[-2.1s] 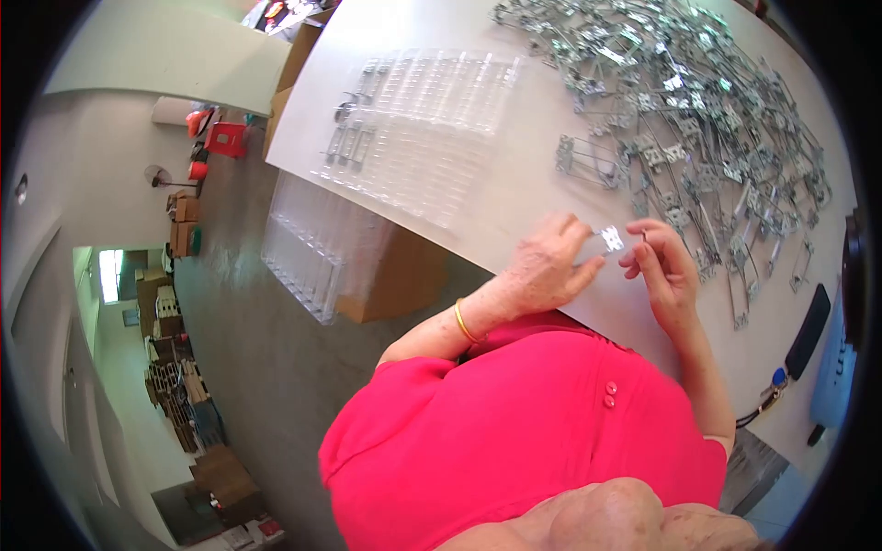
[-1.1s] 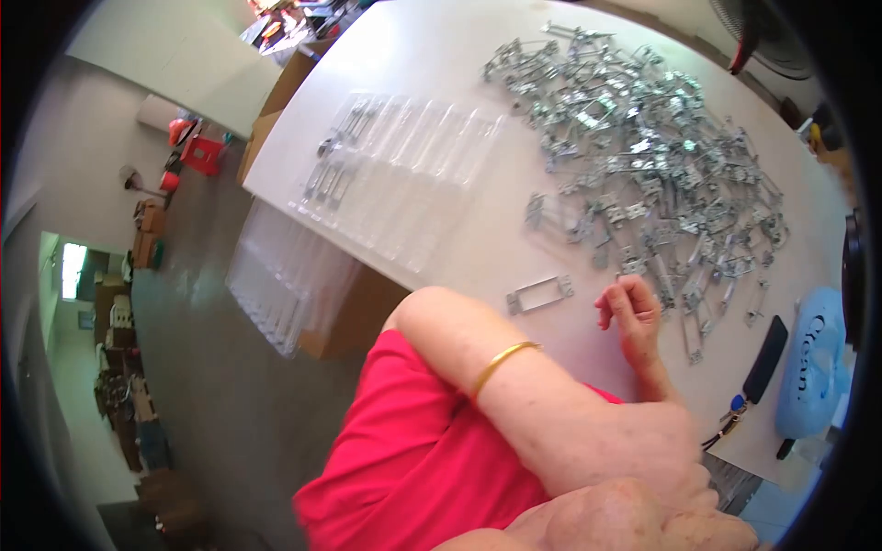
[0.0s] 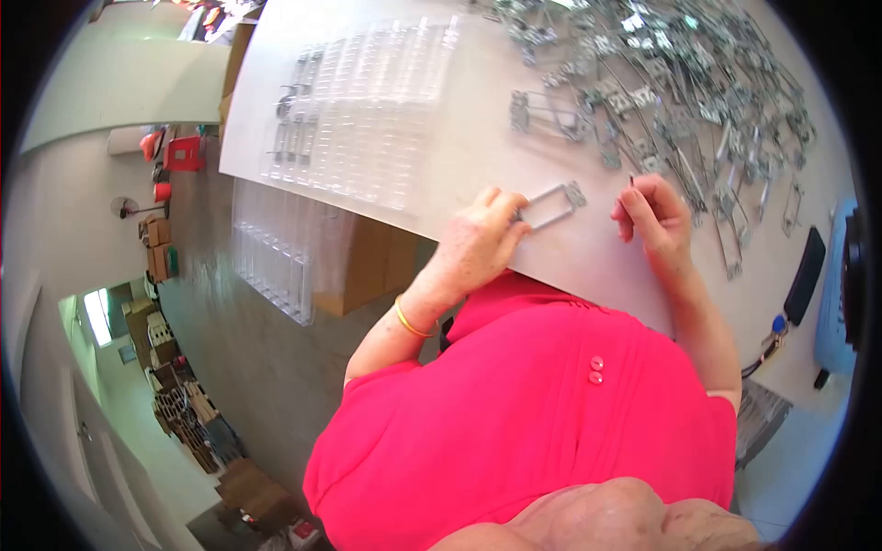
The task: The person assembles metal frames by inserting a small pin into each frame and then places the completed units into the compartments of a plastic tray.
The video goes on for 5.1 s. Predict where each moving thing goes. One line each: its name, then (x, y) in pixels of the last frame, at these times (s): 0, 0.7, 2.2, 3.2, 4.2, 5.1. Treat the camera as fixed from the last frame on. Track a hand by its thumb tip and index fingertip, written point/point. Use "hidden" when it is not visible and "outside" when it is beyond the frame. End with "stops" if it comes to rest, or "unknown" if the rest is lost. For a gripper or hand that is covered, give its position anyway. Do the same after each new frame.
metal wire frame with end plates: (547, 208) (315, 84) (318, 66) stops
left hand: (525, 227)/(525, 209) (318, 107)/(318, 108) (324, 80)/(319, 80) (330, 70)/(323, 74) (507, 185)/(502, 183) (511, 167)/(511, 162)
right hand: (630, 195)/(626, 202) (626, 194)/(624, 203) (620, 192)/(623, 200) (619, 192)/(616, 197) (622, 192)/(614, 195) outside

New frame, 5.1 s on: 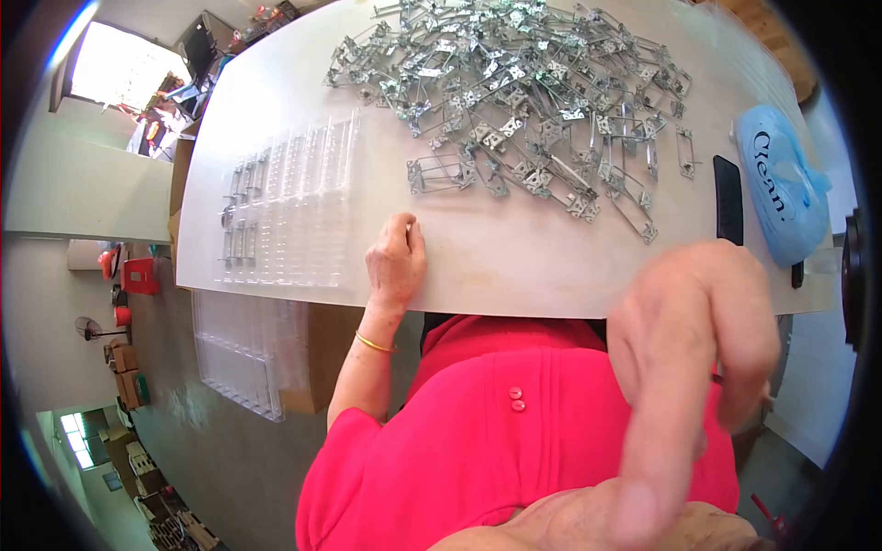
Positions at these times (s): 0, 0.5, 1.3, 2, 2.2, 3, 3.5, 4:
small metal pin: hidden hidden hidden (525, 135) (522, 125) (530, 142) (526, 156) (531, 145)
metal wire frame with end plates: (437, 175) (439, 174) (451, 173) (468, 165) (477, 167) (491, 165) (492, 175) (499, 167)
metal wire frame with end plates: (445, 169) (448, 173) (465, 170) (481, 166) (485, 167) (496, 176) (498, 176) (488, 191)
left hand: (417, 225)/(415, 221) (441, 189)/(429, 160) (457, 196)/(449, 170) (474, 180)/(461, 154) (482, 181)/(470, 152) (466, 167)/(487, 164) (490, 195)/(484, 161) (482, 185)/(470, 148)
right hand: (760, 417)/(743, 424) (756, 365)/(743, 372) (535, 213)/(537, 209) (532, 144)/(524, 144) (529, 137)/(523, 136) (535, 148)/(523, 148) (534, 159)/(524, 152) (537, 154)/(534, 149)

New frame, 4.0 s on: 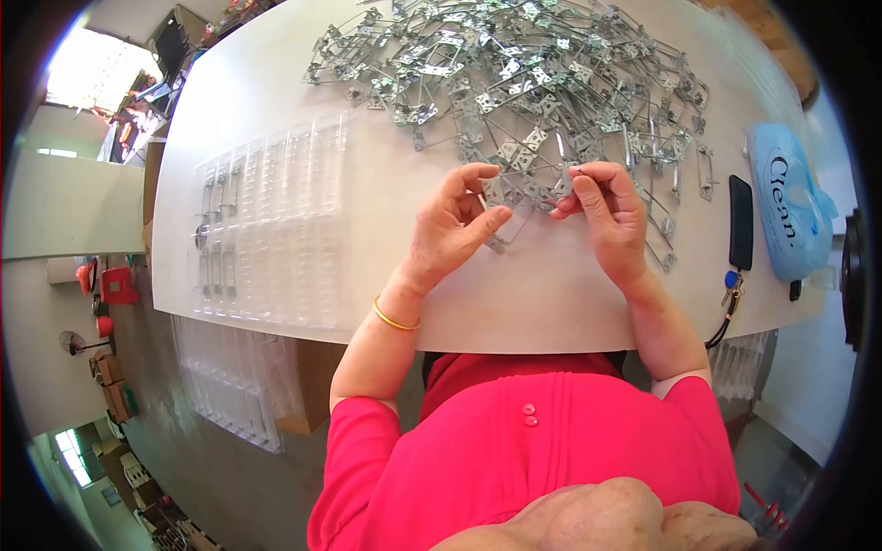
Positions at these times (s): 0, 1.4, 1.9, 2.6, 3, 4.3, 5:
small metal pin: (572, 174) (537, 221) (562, 181) (550, 200) (546, 202) (566, 231) (551, 197)
metal wire frame with end plates: (526, 191) (507, 236) (493, 226) (508, 209) (511, 211) (542, 240) (506, 203)
left hand: (508, 215)/(494, 169) (493, 215)/(504, 215) (494, 200)/(512, 214) (509, 210)/(523, 207) (508, 218)/(519, 206) (522, 255)/(538, 249) (494, 196)/(514, 216)
right hand: (579, 186)/(576, 179) (548, 232)/(546, 223) (569, 200)/(559, 191) (555, 209)/(550, 187) (555, 210)/(542, 188) (566, 204)/(570, 214) (570, 209)/(577, 202)

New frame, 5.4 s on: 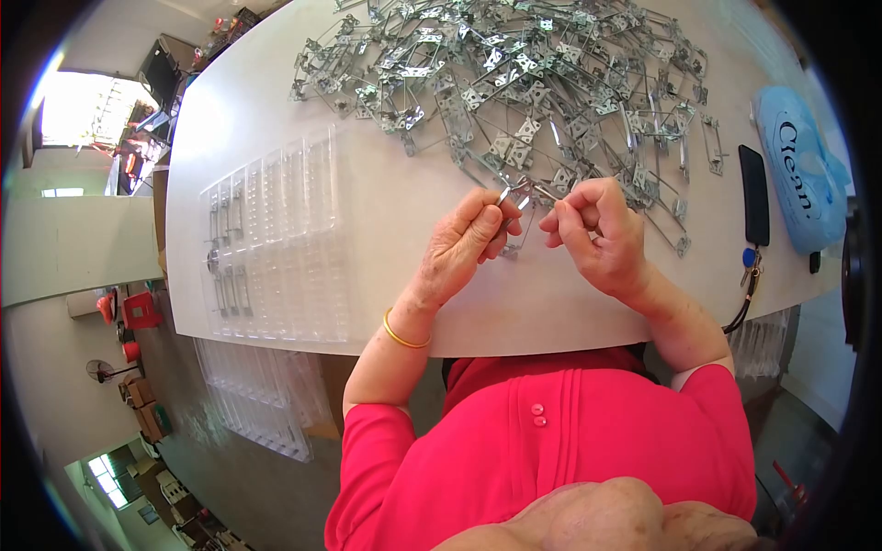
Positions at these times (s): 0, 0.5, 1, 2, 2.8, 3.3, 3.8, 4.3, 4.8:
small metal pin: (547, 194) (548, 192) (544, 192) (572, 215) (542, 208) (545, 210) (545, 201) (545, 201) (535, 209)
metal wire frame with end plates: (504, 201) (505, 201) (510, 203) (538, 252) (519, 218) (520, 220) (488, 215) (472, 221) (500, 215)
left hand: (491, 205)/(513, 214) (495, 212)/(514, 215) (504, 224)/(516, 216) (526, 256)/(531, 255) (513, 226)/(523, 223) (508, 224)/(523, 220) (485, 244)/(510, 176) (456, 198)/(504, 204) (501, 220)/(522, 223)
right hand: (564, 211)/(574, 203) (565, 208)/(572, 201) (565, 201)/(543, 181) (568, 189)/(570, 204) (548, 220)/(564, 218) (555, 216)/(563, 208) (556, 217)/(567, 207) (561, 219)/(555, 219) (555, 223)/(550, 229)

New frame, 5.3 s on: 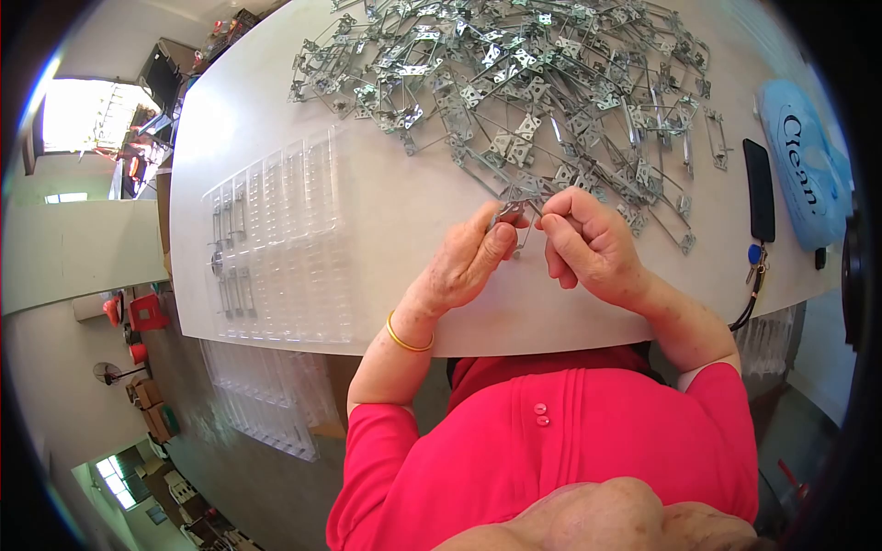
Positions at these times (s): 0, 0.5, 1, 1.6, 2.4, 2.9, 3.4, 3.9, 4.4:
small metal pin: (536, 209) (531, 207) (561, 242) (548, 204) (528, 216) (530, 224) (532, 215) (533, 206) (532, 223)
metal wire frame with end plates: (503, 218) (509, 229) (531, 257) (508, 220) (517, 221) (529, 233) (548, 246) (500, 209) (518, 218)
left hand: (511, 225)/(523, 223) (517, 236)/(521, 221) (538, 268)/(537, 252) (507, 226)/(530, 240) (521, 233)/(513, 220) (528, 240)/(517, 232) (538, 255)/(528, 248) (505, 211)/(528, 225) (517, 232)/(523, 221)
right hand: (554, 221)/(549, 228) (550, 206)/(543, 215) (552, 213)/(555, 226) (577, 198)/(580, 194) (549, 221)/(559, 236) (546, 217)/(539, 218) (555, 217)/(572, 219) (561, 215)/(565, 208) (546, 242)/(549, 235)

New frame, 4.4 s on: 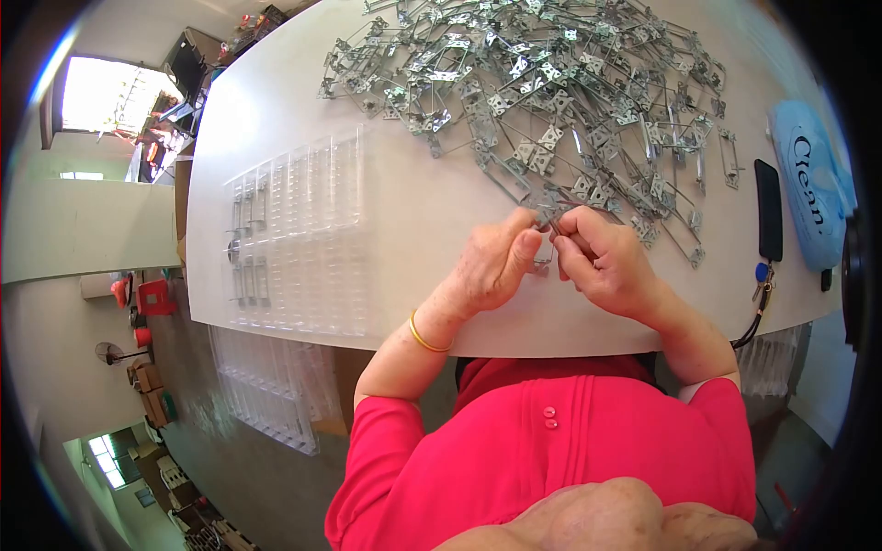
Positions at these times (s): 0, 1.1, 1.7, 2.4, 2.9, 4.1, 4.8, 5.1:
small metal pin: (551, 227) (537, 284) (542, 274) (542, 277) (537, 274) (536, 269) (543, 260) (547, 254)
metal wire frame with end plates: (537, 223) (474, 229) (470, 235) (470, 235) (470, 235) (470, 235) (474, 233) (442, 248)
left hand: (538, 234)/(542, 226) (464, 225)/(446, 228) outside outside outside (578, 517)/(604, 519) (458, 259)/(457, 250) (422, 286)/(420, 280)
right hand: (564, 246)/(567, 240) (554, 288)/(554, 285) (553, 279)/(554, 278) (550, 279)/(551, 278) (549, 279)/(551, 279) (547, 272)/(548, 273) (551, 263)/(554, 265) (556, 259)/(557, 262)

